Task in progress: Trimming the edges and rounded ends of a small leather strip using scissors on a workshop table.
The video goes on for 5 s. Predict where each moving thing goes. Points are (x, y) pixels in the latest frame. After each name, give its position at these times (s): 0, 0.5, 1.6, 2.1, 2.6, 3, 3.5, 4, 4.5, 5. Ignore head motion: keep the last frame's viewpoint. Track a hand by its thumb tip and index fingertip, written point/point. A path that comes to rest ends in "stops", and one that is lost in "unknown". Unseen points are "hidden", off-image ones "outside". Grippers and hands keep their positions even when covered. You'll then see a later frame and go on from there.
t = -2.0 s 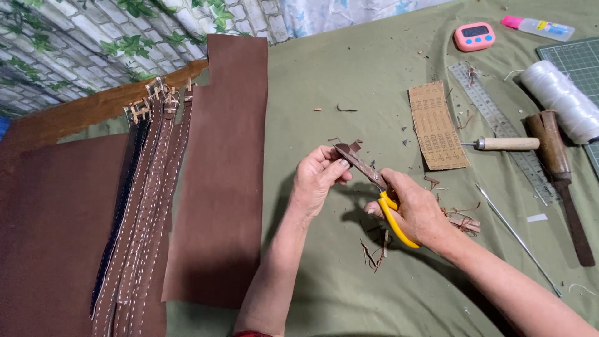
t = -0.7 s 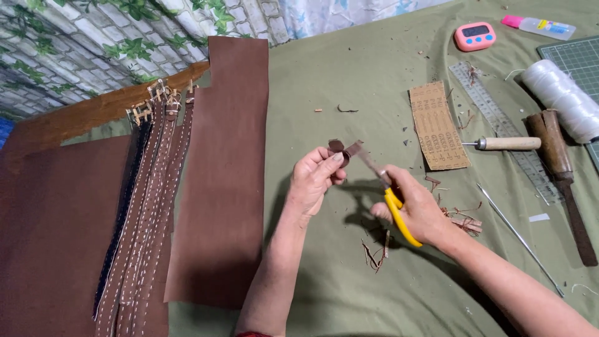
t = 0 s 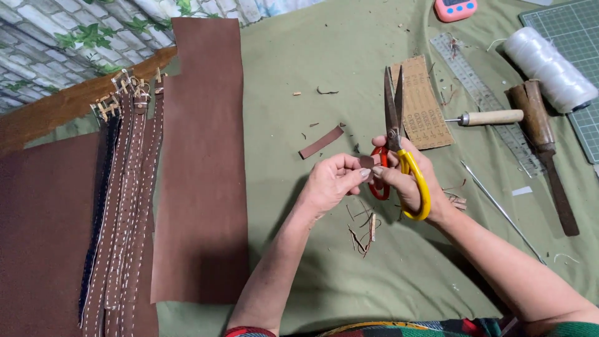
scissors with yellow and red handles: (395, 139) (402, 135) (368, 162) stops
small brown leather piece with rounded ends: (366, 164) (357, 160) (328, 147) (329, 150) (328, 149) (328, 149) (324, 141) (323, 142) stops
left hand: (369, 172)/(365, 170) (360, 166)/(358, 164) (327, 141)/(330, 137) (330, 144)/(331, 143) (329, 141)/(330, 139) (330, 141)/(332, 142) (324, 141)/(326, 138) (325, 144)/(326, 150) (321, 140)/(323, 134) (324, 143)/(325, 138)
right hand: (377, 169)/(380, 141) (381, 158)/(385, 136) (357, 187)/(364, 154) (356, 187)/(366, 159) (355, 187)/(365, 159) (358, 185)/(367, 159) (354, 192)/(366, 157) (361, 188)/(364, 155) (356, 193)/(368, 160) (357, 191)/(365, 160)

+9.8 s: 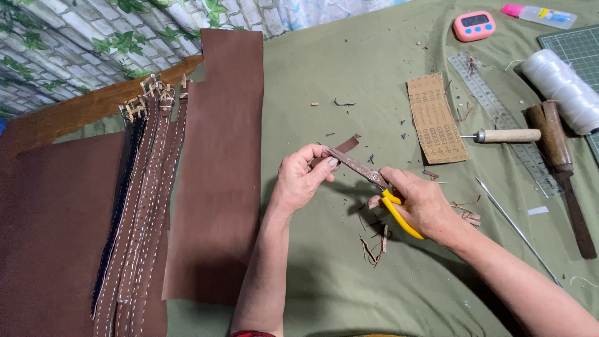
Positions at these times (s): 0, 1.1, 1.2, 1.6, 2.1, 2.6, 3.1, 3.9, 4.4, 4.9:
scissors with yellow and red handles: (376, 179) (378, 179) (378, 178) (378, 178) (386, 170) (380, 176) stops
small brown leather piece with rounded ends: (328, 160) (324, 155) (325, 156) (326, 155) (338, 154) (339, 157) stops
left hand: (333, 161)/(334, 154) (337, 155)/(334, 146) (337, 155)/(334, 146) (336, 155)/(332, 147) (333, 151)/(334, 140) (338, 152)/(335, 145) (338, 156)/(338, 151) stops

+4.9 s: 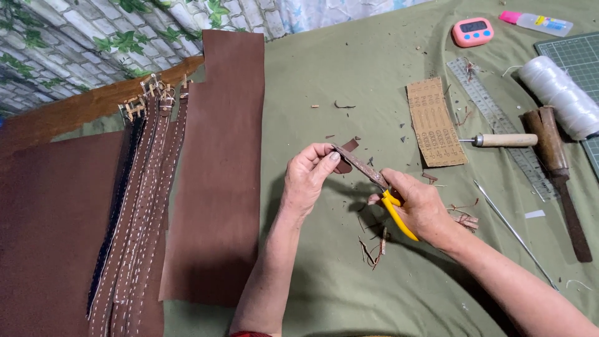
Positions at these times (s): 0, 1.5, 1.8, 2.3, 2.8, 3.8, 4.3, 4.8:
scissors with yellow and red handles: (379, 180) (424, 149) (402, 164) (381, 179) (383, 178) (388, 173) (380, 178) (384, 173)
small brown leather piece with rounded ends: (341, 163) (379, 174) (358, 163) (334, 153) (337, 152) (335, 149) (331, 152) (338, 151)
left hand: (335, 155)/(337, 152) (389, 183)/(385, 174) (365, 163)/(367, 161) (341, 153)/(345, 151) (343, 155)/(350, 152) (337, 151)/(342, 148) (336, 154)/(339, 152) (337, 152)/(337, 145)
right hand: (372, 200)/(376, 180) (395, 175)/(404, 153) (385, 188)/(394, 161) (368, 206)/(381, 176) (374, 203)/(381, 174) (374, 199)/(386, 173) (373, 203)/(380, 181) (375, 199)/(385, 171)

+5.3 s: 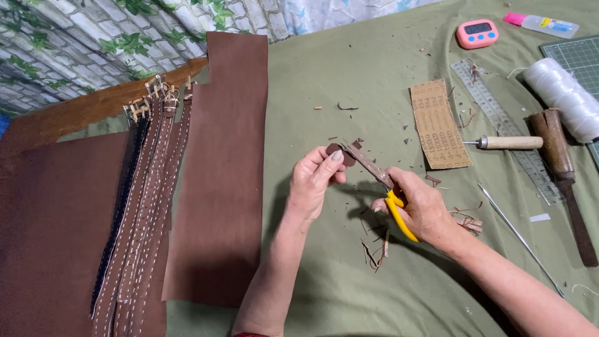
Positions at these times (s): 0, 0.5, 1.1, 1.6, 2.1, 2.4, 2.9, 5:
scissors with yellow and red handles: (385, 179) (383, 181) (382, 182) (381, 181) (382, 182) (384, 184) (394, 169) hidden
left hand: (338, 155)/(340, 159) (343, 158)/(344, 163) (341, 156)/(342, 159) (342, 157)/(344, 158) (343, 156)/(344, 158) (343, 156)/(346, 158) (346, 156)/(337, 152) (335, 153)/(334, 143)
right hand: (374, 206)/(385, 176) (373, 209)/(385, 178) (372, 210)/(381, 179) (374, 207)/(382, 179) (374, 204)/(380, 183) (374, 204)/(379, 185) (386, 190)/(387, 168) unknown

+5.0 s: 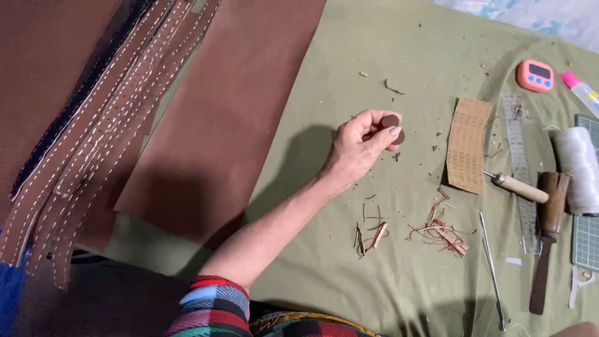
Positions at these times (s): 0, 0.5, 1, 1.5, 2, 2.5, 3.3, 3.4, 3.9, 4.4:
scissors with yellow and red handles: hidden hidden (466, 179) (417, 173) (418, 168) (422, 165) (432, 166) (427, 167) (417, 167) (418, 165)
small brown leather piece with rounded ends: (393, 128) (394, 132) (401, 128) (398, 140) (380, 139) (374, 137) (382, 133) (382, 133) (380, 134) (375, 133)
left hand: (396, 129)/(396, 119) (401, 134)/(400, 125) (405, 131)/(404, 123) (398, 138)/(400, 136) (388, 143)/(385, 138) (375, 139)/(373, 132) (379, 138)/(378, 132) (378, 138)/(379, 129) (385, 140)/(384, 137) (380, 138)/(378, 134)

